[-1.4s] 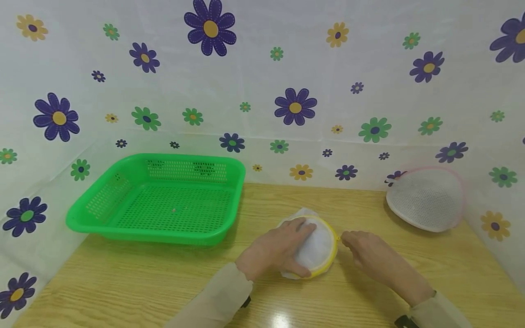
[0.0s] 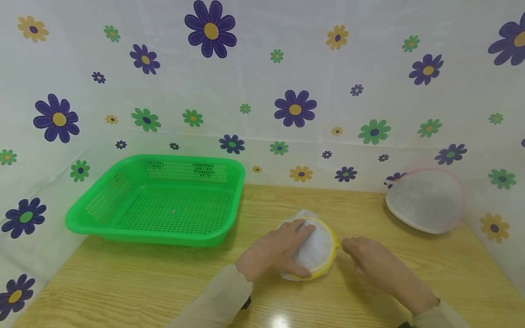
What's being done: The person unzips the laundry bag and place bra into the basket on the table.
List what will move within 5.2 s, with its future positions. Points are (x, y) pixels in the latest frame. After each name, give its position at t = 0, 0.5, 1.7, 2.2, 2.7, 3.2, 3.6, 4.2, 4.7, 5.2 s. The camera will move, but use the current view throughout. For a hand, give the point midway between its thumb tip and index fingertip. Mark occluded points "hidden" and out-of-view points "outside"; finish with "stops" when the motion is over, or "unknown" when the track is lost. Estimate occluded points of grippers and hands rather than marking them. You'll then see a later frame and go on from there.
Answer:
right hand: (339, 250) (339, 252) (338, 251) (337, 252) (339, 254) (340, 255) (339, 255) (340, 258) stops

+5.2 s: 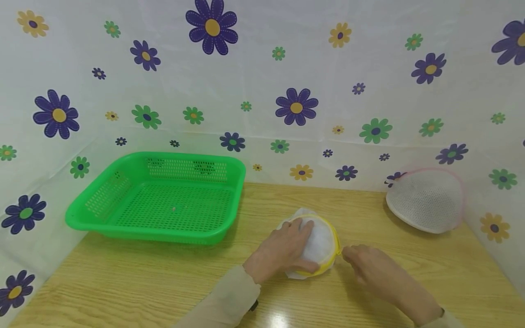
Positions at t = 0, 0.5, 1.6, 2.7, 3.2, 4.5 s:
right hand: (339, 260) (335, 257) (337, 249) (340, 251) stops

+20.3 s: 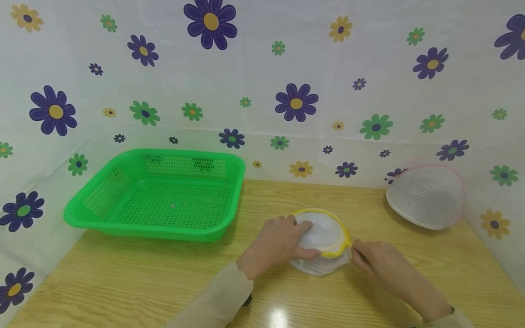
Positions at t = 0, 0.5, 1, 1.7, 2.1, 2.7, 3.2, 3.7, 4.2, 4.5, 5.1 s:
right hand: (343, 252) (342, 254) (341, 257) (339, 260) (340, 261) (343, 257) (342, 257) (341, 259) (340, 261) (338, 263) (340, 257)

